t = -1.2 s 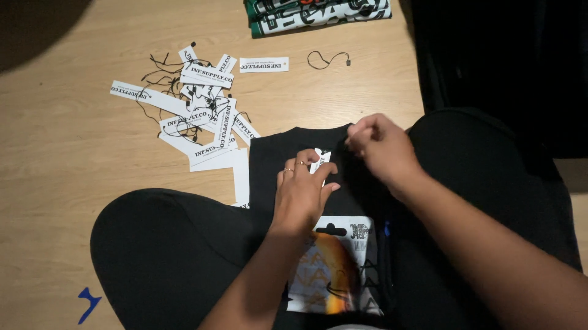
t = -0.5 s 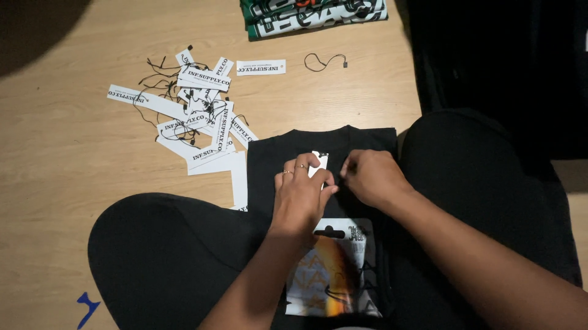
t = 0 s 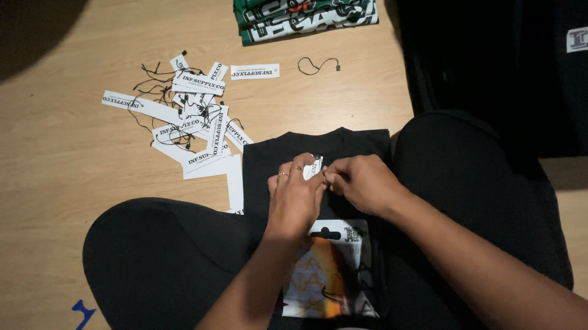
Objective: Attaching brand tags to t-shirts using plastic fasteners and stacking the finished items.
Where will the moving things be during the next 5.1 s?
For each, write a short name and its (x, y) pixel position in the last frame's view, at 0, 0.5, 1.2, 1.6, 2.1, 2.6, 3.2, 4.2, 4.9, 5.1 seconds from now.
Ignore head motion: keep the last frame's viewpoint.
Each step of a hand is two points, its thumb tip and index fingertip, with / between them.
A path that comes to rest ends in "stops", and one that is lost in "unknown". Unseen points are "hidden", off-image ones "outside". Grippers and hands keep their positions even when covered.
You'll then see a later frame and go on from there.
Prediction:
white brand tag: (313, 171) (313, 174) (312, 172) (313, 169) (316, 171) (315, 175) (317, 181) (319, 182) (313, 178) (312, 174)
left hand: (322, 188)/(326, 176) (321, 187)/(321, 177) (323, 183)/(322, 180) (323, 182)/(322, 179) (325, 184)/(322, 181) (303, 176)/(311, 165) (314, 178)/(310, 162) (312, 174)/(308, 156) (259, 169)/(232, 154) (255, 161)/(239, 158)
right hand: (331, 176)/(327, 183) (331, 183)/(330, 189) (332, 171)/(334, 171) (332, 195)/(335, 179) (326, 200)/(336, 192) (327, 188)/(336, 183) (330, 182)/(332, 142) (321, 192)/(325, 158) (347, 154)/(366, 106) (345, 146)/(361, 129)

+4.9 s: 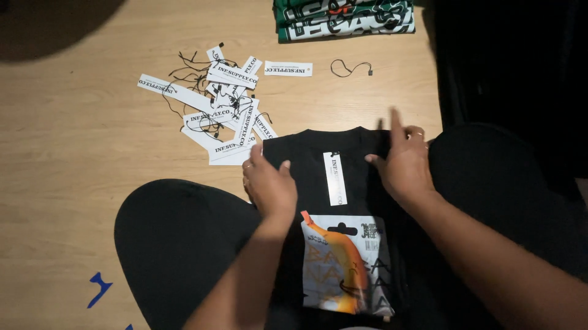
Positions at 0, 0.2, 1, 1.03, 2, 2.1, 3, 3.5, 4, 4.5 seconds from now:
black t-shirt with banana print: (337, 224) (337, 219) (332, 204) (332, 205) (330, 205) (330, 204) (330, 204) (329, 206) (330, 202) (328, 197)
white brand tag: (334, 179) (334, 174) (323, 157) (323, 158) (317, 150) (317, 149) (321, 159) (319, 160) (320, 157) (316, 150)
left hand: (283, 164)/(259, 147) (279, 156)/(263, 152) (335, 174)/(323, 149) (332, 170)/(322, 148) (316, 155)/(317, 146) (313, 152)/(316, 144) (351, 194)/(326, 150) (311, 158)/(284, 143) (273, 162)/(251, 163) (281, 171)/(274, 147)
right hand: (371, 157)/(395, 112) (369, 150)/(387, 135) (343, 200)/(330, 153) (342, 200)/(329, 151) (329, 175)/(330, 162) (331, 174)/(329, 161) (347, 147)/(358, 146) (350, 156)/(356, 128) (375, 155)/(392, 147) (377, 167)/(372, 132)

